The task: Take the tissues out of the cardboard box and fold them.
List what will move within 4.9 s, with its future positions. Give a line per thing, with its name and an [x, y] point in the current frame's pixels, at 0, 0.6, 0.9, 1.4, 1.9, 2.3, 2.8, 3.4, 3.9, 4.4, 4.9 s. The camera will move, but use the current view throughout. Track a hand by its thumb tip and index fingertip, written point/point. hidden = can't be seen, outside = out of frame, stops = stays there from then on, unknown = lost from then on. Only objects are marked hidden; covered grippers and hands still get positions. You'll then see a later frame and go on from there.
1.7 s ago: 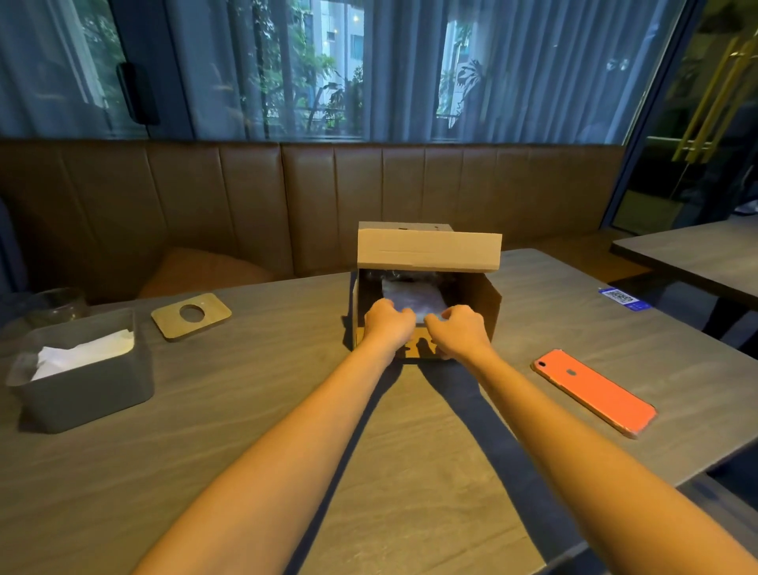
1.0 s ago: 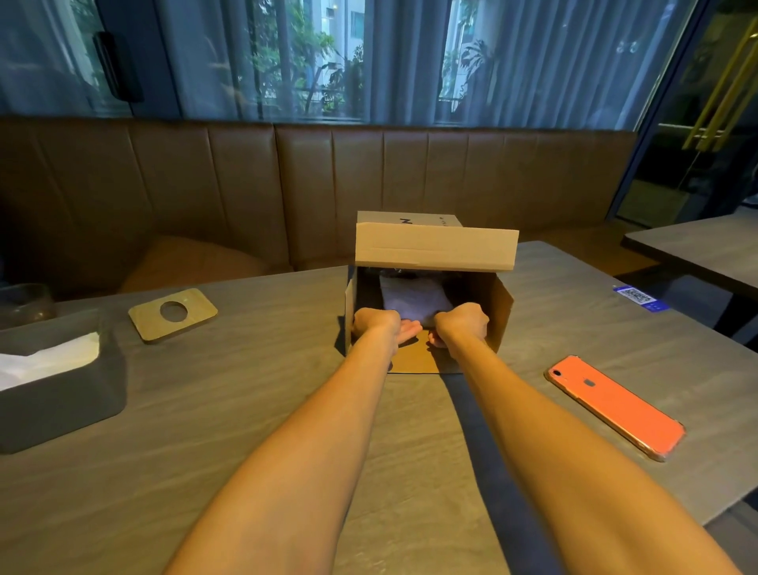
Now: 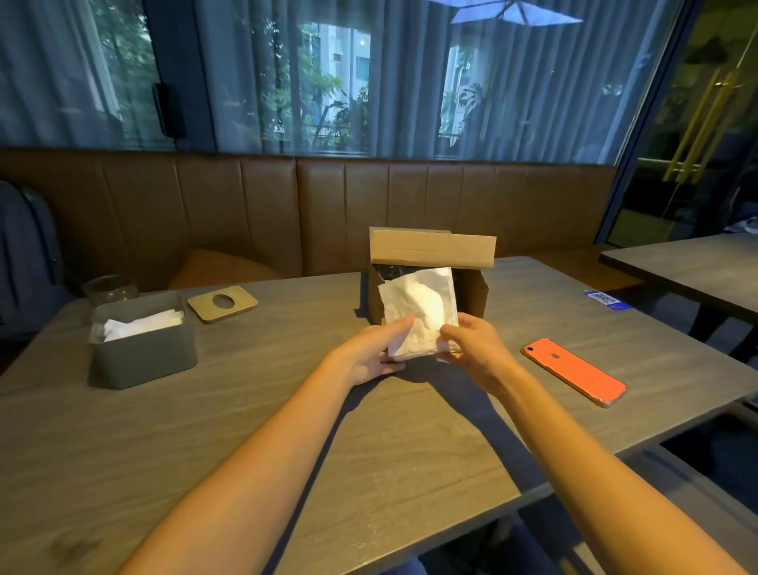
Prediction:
stack of white tissues: [420, 312] [387, 373] [382, 389] [382, 389] [382, 389] [382, 389] [382, 389] [375, 386] [371, 382] [274, 345] [278, 344]
single white tissue: hidden [417, 314] [417, 314] [422, 316] [423, 328] [422, 318] [376, 364] [373, 380] hidden hidden hidden
left hand: [417, 322]/[412, 331] [379, 370]/[350, 341] [379, 345]/[363, 332] [418, 347]/[417, 337] [415, 355]/[413, 347] [403, 300]/[406, 302] [352, 329]/[354, 329] [357, 353]/[340, 346] [354, 361]/[338, 345] [259, 325]/[247, 313] [264, 335]/[255, 319]
right hand: [434, 335]/[433, 322] [433, 342]/[431, 350] [428, 329]/[433, 328] [440, 338]/[445, 335] [436, 342]/[436, 320] [438, 307]/[438, 299] [398, 329]/[397, 334] [390, 357]/[407, 359] [369, 364]/[380, 354] [290, 328]/[293, 309] [285, 326]/[288, 309]

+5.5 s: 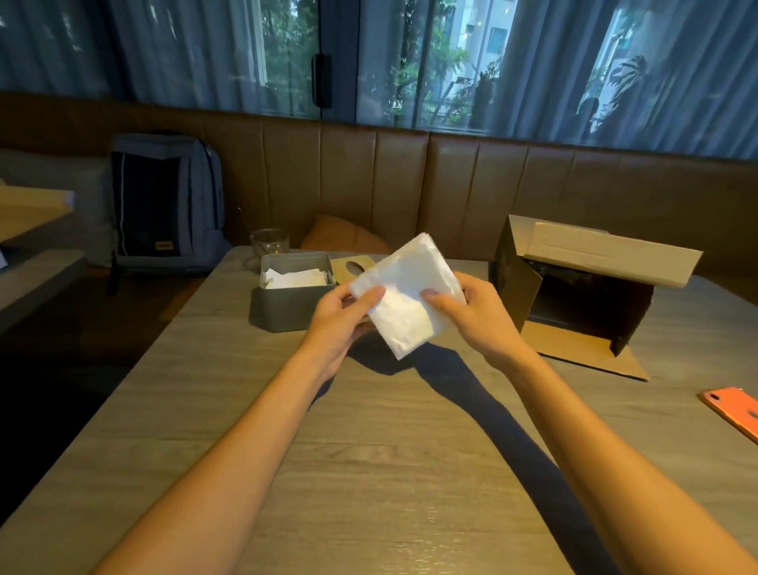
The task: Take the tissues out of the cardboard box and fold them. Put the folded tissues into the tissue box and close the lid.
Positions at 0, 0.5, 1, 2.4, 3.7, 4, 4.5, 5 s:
stack of white tissues: [406, 295] [403, 318] [394, 325] [293, 266] [291, 271] stops
left hand: [384, 288]/[377, 278] [400, 300]/[383, 286] [378, 290]/[357, 276] [279, 271]/[280, 254] [276, 287]/[284, 276] [275, 292]/[285, 272] [294, 287]/[304, 263] [278, 291]/[283, 284]
right hand: [423, 290]/[423, 282] [415, 311]/[410, 296] [420, 304]/[418, 293] [323, 259]/[320, 258] [301, 285]/[321, 274] [315, 288]/[327, 275] [321, 290]/[329, 284] [321, 288]/[324, 285]

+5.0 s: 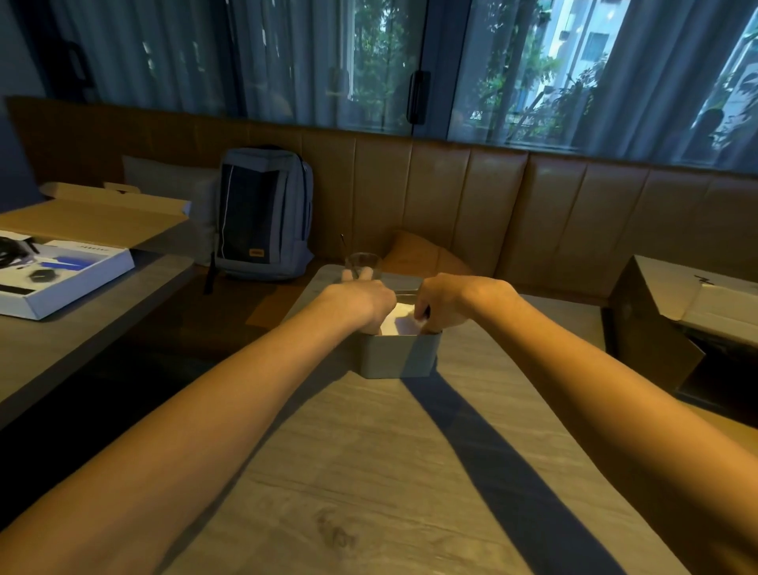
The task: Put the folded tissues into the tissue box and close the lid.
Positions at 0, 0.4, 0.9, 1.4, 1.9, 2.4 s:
wooden lid with oval hole: [448, 305] [448, 305] [448, 305] [445, 299] [444, 266] [386, 310]
left hand: [374, 327]/[378, 317] [368, 327]/[376, 311] [427, 309]/[407, 277] [413, 341]/[380, 269] [406, 334]/[370, 266] [411, 343]/[358, 274]
right hand: [418, 327]/[420, 322] [416, 328]/[418, 322] [441, 294]/[431, 292] [442, 322]/[439, 314] [456, 291]/[443, 265] [389, 328]/[374, 301]

